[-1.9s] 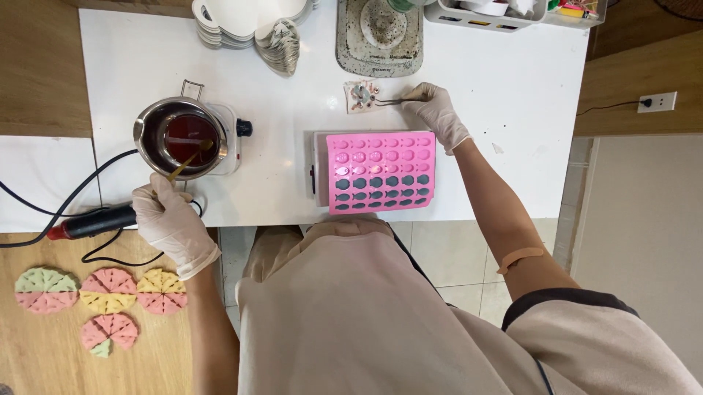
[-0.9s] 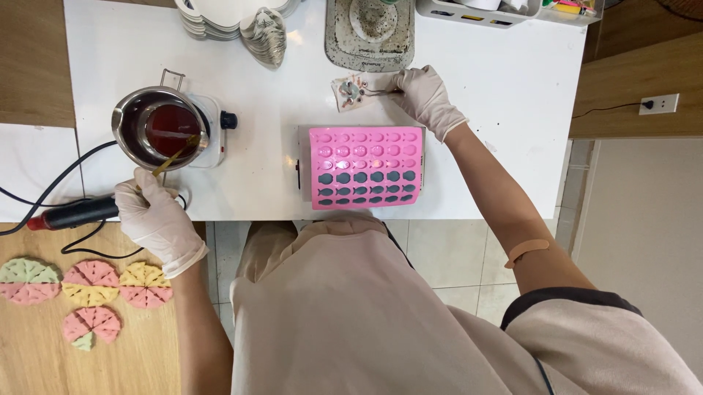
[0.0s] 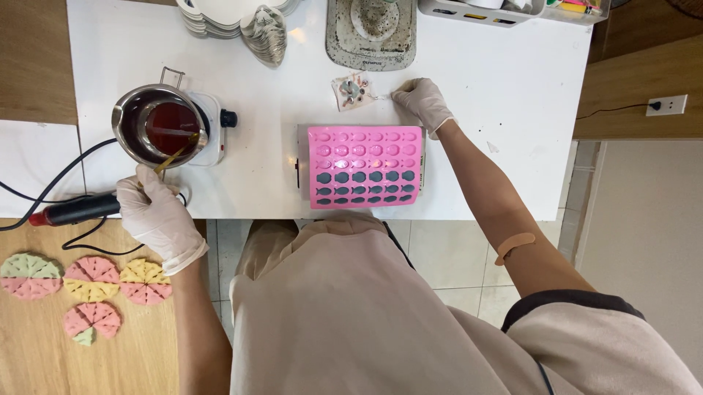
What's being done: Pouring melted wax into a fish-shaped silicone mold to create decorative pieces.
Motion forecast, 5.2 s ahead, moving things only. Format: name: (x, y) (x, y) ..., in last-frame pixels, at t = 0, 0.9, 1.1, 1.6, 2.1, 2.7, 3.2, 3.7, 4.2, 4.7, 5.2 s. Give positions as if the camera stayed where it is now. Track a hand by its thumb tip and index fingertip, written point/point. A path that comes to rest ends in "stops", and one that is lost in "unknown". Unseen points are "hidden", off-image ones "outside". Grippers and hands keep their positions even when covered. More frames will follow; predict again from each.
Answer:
small steel melting pot: (160, 126) (160, 126) (160, 126) (160, 126) (160, 126) (160, 126) (160, 126) (147, 110) (145, 106) (143, 108) (165, 102)
long gold spoon: (174, 156) (171, 154) (170, 156) (168, 154) (151, 161) (108, 140) (89, 138) (142, 112) (171, 109) (153, 105) (212, 101)
metal tweezers: (386, 97) (381, 97) (382, 95) (382, 81) (375, 90) (362, 83) (352, 77) stops
left hand: (143, 167)/(156, 183) (140, 166)/(154, 182) (142, 166)/(156, 182) (137, 167)/(153, 184) (123, 174)/(141, 186) (91, 142)/(91, 159) (101, 146)/(83, 137) (132, 169)/(169, 174) (130, 164)/(152, 194) (132, 165)/(152, 196) (127, 165)/(142, 207)
right hand: (393, 95)/(399, 97) (390, 100)/(392, 95) (388, 97)/(391, 93) (394, 86)/(391, 84) (387, 92)/(387, 88) (283, 93)/(269, 66) (110, 138)/(100, 122) (152, 97)/(150, 92) (188, 95)/(186, 98) (178, 94)/(173, 94) (255, 114)/(243, 107)

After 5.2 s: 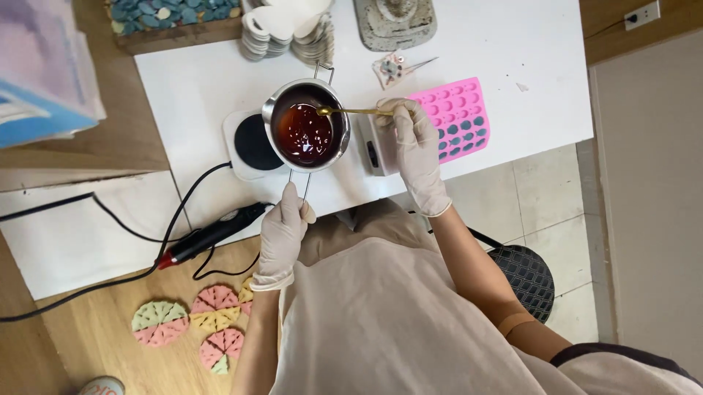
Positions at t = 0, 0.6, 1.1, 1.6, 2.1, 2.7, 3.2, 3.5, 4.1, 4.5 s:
small steel melting pot: (306, 125) (452, 107) (480, 97) (472, 76) (460, 62) (452, 59) (449, 53) (446, 50) stops
long gold spoon: (356, 111) (514, 107) (517, 112) (493, 102) (478, 96) (478, 98) (486, 103) (487, 104) (499, 96) (503, 94)
left hand: (291, 188)/(306, 221) (428, 170)/(435, 205) (455, 158)/(457, 188) (436, 127)/(431, 158) (422, 110)/(416, 137) (415, 106)/(410, 138) (414, 101)/(411, 136) (412, 99)/(408, 134) stops
right hand: (399, 110)/(383, 108) (563, 112)/(539, 109) (563, 110)/(540, 110) (535, 108)/(516, 107) (521, 103)/(504, 101) (523, 104)/(505, 102) (531, 110)/(512, 108) (533, 111)/(514, 110) (537, 107)/(520, 106) (552, 102)/(532, 101)

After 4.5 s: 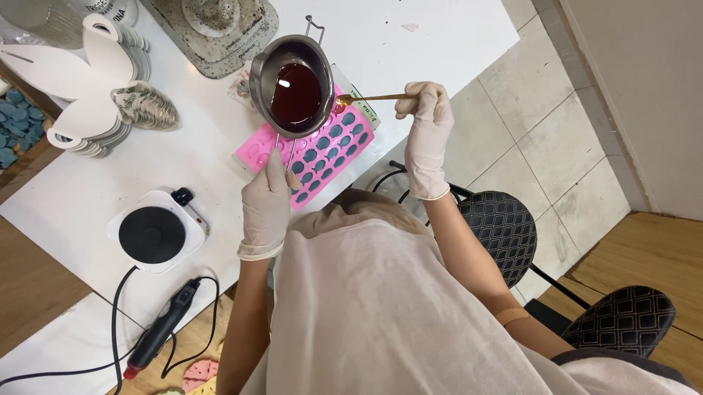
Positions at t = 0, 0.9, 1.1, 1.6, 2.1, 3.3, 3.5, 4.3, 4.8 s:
small steel melting pot: (292, 86) (303, 92) (303, 92) (295, 94) (291, 97) (317, 123) (313, 119) (278, 109) (277, 111)
long gold spoon: (377, 98) (350, 104) (355, 105) (369, 112) (370, 114) (366, 117) (359, 116) (327, 116) (328, 118)
left hand: (278, 156)/(295, 182) (283, 161)/(296, 183) (282, 161)/(295, 185) (277, 162)/(291, 186) (274, 166)/(289, 186) (304, 194)/(318, 213) (295, 190)/(307, 206) (252, 181)/(264, 181) (252, 187)/(262, 173)
right hand: (427, 89)/(411, 91) (398, 89)/(380, 95) (402, 90)/(385, 96) (416, 99)/(398, 105) (414, 106)/(399, 108) (410, 100)/(394, 103) (405, 102)/(389, 104) (372, 104)/(356, 107) (374, 101)/(357, 107)

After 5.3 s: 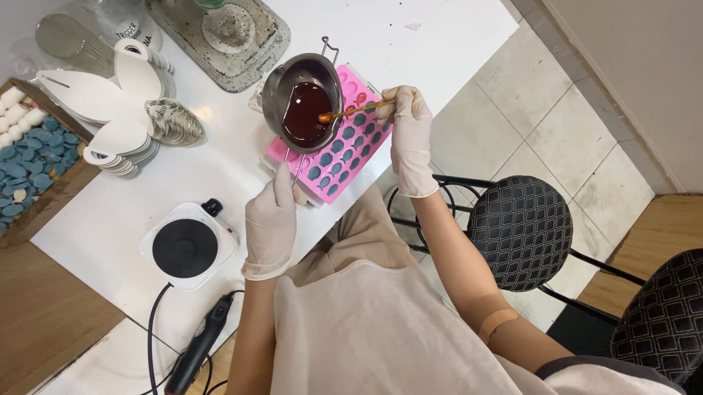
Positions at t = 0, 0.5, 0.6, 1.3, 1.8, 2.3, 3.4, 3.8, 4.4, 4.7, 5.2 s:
small steel melting pot: (303, 102) (295, 104) (292, 104) (295, 103) (303, 106) (303, 128) (332, 146) (308, 167) (299, 187) (298, 179) (297, 178)
long gold spoon: (358, 109) (369, 113) (371, 113) (377, 117) (386, 115) (364, 119) (388, 131) (350, 160) stops
small white paper scrap: (413, 26) (413, 26) (413, 26) (413, 26) (413, 26) (413, 26) (413, 26) (417, 29) (426, 33) (411, 109) hidden
left hand: (285, 172)/(297, 193) (281, 174)/(295, 193) (280, 173)/(293, 197) (279, 172)/(294, 195) (287, 179)/(302, 197) (298, 194)/(314, 215) (354, 213)/(377, 230) (335, 231)/(365, 242) (332, 247)/(364, 254) (328, 241)/(362, 248) (328, 241)/(361, 249)
right hand: (404, 89)/(387, 97) (418, 91)/(399, 101) (419, 92)/(401, 102) (421, 103)/(406, 108) (429, 96)/(413, 101) (408, 88)/(392, 95) (388, 100)/(372, 106) (444, 27)/(445, 8) (438, 34)/(440, 32) (402, 126)/(398, 117) (387, 128)/(384, 121)

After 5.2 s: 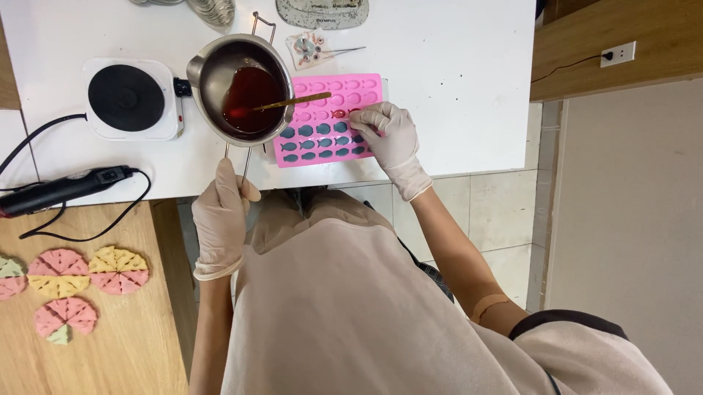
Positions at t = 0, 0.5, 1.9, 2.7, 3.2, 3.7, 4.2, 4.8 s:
small steel melting pot: (241, 90) (238, 93) (259, 81) (267, 79) (284, 78) (284, 80) (293, 82) (283, 84)
long gold spoon: (286, 103) (286, 103) (286, 103) (286, 103) (302, 90) (335, 92) (340, 97) (349, 102)
small white paper scrap: hidden hidden (345, 118) (412, 117) stops
left hand: (224, 165)/(251, 199) (222, 166)/(249, 199) (239, 153)/(262, 187) (242, 148)/(263, 186) (257, 151)/(272, 185) (261, 163)/(268, 147) (266, 156)/(274, 159) (259, 158)/(270, 148)
right hand: (353, 125)/(355, 118) (347, 122)/(351, 113) (356, 115)/(357, 117) (434, 104)/(439, 104) (345, 83)/(334, 77) (382, 85)/(367, 89) (387, 88)/(371, 93) (398, 94)/(380, 98)

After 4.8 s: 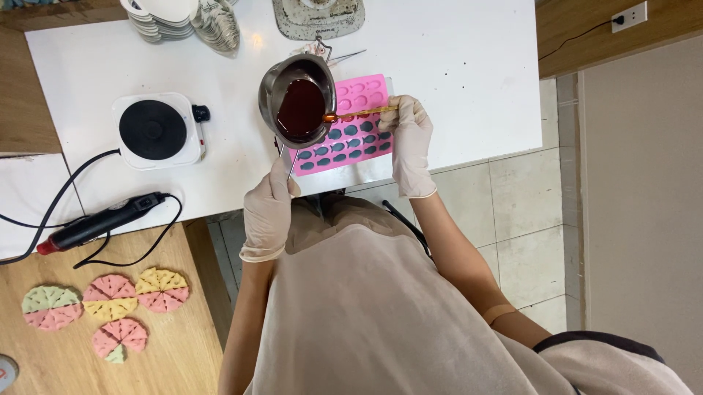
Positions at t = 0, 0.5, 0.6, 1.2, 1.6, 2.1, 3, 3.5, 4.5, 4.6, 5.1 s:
small steel melting pot: (298, 101) (285, 99) (285, 99) (287, 100) (288, 100) (291, 102) (272, 102) (270, 101) (276, 103) (276, 104) (265, 105)
long gold spoon: (361, 113) (365, 114) (367, 114) (358, 118) (348, 104) (339, 109) (354, 115) (346, 118) (324, 105) stops
left hand: (281, 173)/(290, 162) (269, 165)/(283, 190) (269, 165)/(283, 189) (269, 166)/(284, 193) (270, 167)/(285, 189) (277, 176)/(280, 159) (260, 167)/(275, 195) (258, 168)/(274, 194) (263, 171)/(278, 194) (262, 171)/(277, 193) (254, 173)/(270, 197)
right hand: (407, 97)/(391, 103) (411, 101)/(396, 106) (411, 102)/(396, 106) (403, 111)/(392, 112) (393, 93)/(379, 97) (382, 93)/(369, 99) (398, 99)/(384, 105) (380, 113)/(371, 114) (365, 85)/(350, 93) (364, 85)/(350, 93) (372, 84)/(357, 93)

